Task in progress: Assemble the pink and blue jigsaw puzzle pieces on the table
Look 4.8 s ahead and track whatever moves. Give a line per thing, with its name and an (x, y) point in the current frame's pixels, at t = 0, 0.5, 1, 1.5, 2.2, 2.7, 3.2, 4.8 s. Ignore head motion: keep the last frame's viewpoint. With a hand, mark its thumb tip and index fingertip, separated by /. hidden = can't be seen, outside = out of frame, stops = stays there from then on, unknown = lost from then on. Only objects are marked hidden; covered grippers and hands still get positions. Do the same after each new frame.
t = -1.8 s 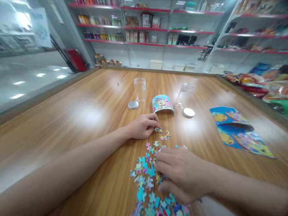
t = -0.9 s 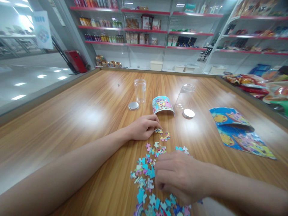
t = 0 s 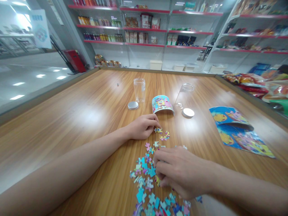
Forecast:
yellow and blue puzzle piece: (158, 180) (158, 180) (158, 185) (162, 130) (157, 130) (157, 132) stops
left hand: (153, 127)/(162, 130) (153, 127)/(162, 130) (153, 127)/(162, 130) (158, 133)/(164, 132) (156, 127)/(153, 131) (157, 129)/(152, 131) (154, 132)/(156, 132) unknown
right hand: (164, 183)/(163, 180) (164, 183)/(163, 178) (166, 188)/(160, 183) (164, 130)/(166, 130) (167, 131)/(163, 127) (167, 130)/(164, 128) (177, 133)/(167, 128) (172, 129)/(168, 130)

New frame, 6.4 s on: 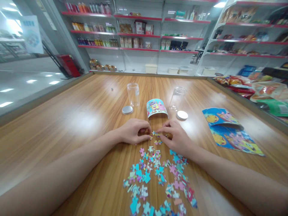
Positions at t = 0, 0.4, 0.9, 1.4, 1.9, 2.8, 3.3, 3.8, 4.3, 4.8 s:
left hand: (150, 139)/(150, 134) (150, 137)/(149, 133) (150, 139)/(149, 135) (151, 139)/(150, 136) (151, 140)/(150, 136) (151, 129)/(154, 122) (148, 126)/(154, 124) (149, 133)/(157, 133) stops
right hand: (162, 135)/(157, 132) (163, 135)/(156, 132) (162, 134)/(156, 131) (166, 133)/(160, 129) (165, 134)/(159, 131) (166, 131)/(159, 130) (170, 136)/(167, 132) (167, 138)/(163, 134) stops

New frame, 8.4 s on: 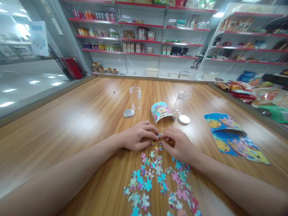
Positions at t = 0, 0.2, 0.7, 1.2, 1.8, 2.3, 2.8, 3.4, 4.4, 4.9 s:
left hand: (151, 142)/(161, 142) (151, 142)/(161, 141) (151, 142)/(160, 141) (149, 140)/(155, 140) (149, 141)/(154, 141) (152, 143)/(154, 140) (154, 141)/(155, 138) (155, 142)/(156, 138) (150, 139)/(162, 133) (152, 139)/(162, 134)
right hand: (164, 142)/(161, 141) (164, 142)/(162, 142) (167, 141)/(162, 136) (169, 139)/(164, 133) (168, 139)/(163, 136) (167, 139)/(163, 138) (167, 139)/(162, 137) (165, 139)/(162, 138) (172, 139)/(169, 127) (169, 138)/(164, 131)

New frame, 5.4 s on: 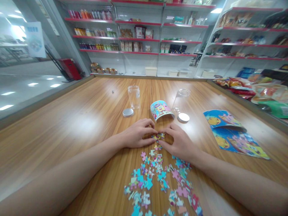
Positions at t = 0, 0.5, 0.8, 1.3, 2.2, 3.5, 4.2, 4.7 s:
yellow and purple puzzle piece: (159, 140) (160, 140) (158, 139) (161, 136) (164, 138) hidden (165, 138) (165, 138)
left hand: (155, 141)/(159, 134) (152, 139)/(157, 133) (152, 141)/(160, 135) (153, 141)/(160, 135) (151, 139)/(156, 137) (152, 140)/(158, 140) (150, 139)/(157, 139) (148, 132)/(153, 133)
right hand: (161, 140)/(158, 132) (163, 141)/(159, 133) (159, 141)/(158, 134) (163, 133)/(164, 139) (166, 136)/(165, 138) (161, 147)/(158, 144) (173, 140)/(183, 143) (189, 165)/(195, 157)

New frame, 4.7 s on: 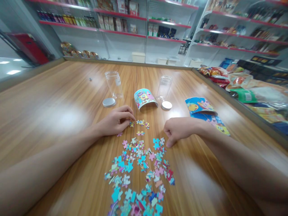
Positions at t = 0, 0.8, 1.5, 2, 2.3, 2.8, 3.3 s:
left hand: (130, 121)/(136, 122) (128, 109)/(129, 109) (133, 125)/(140, 124) (133, 128)/(141, 127) stops
right hand: (168, 147)/(174, 140) (151, 114)/(157, 119) (149, 126)/(148, 124) (149, 126)/(151, 125) (149, 125)/(149, 123) (150, 127)/(148, 123) (150, 128)/(149, 123)

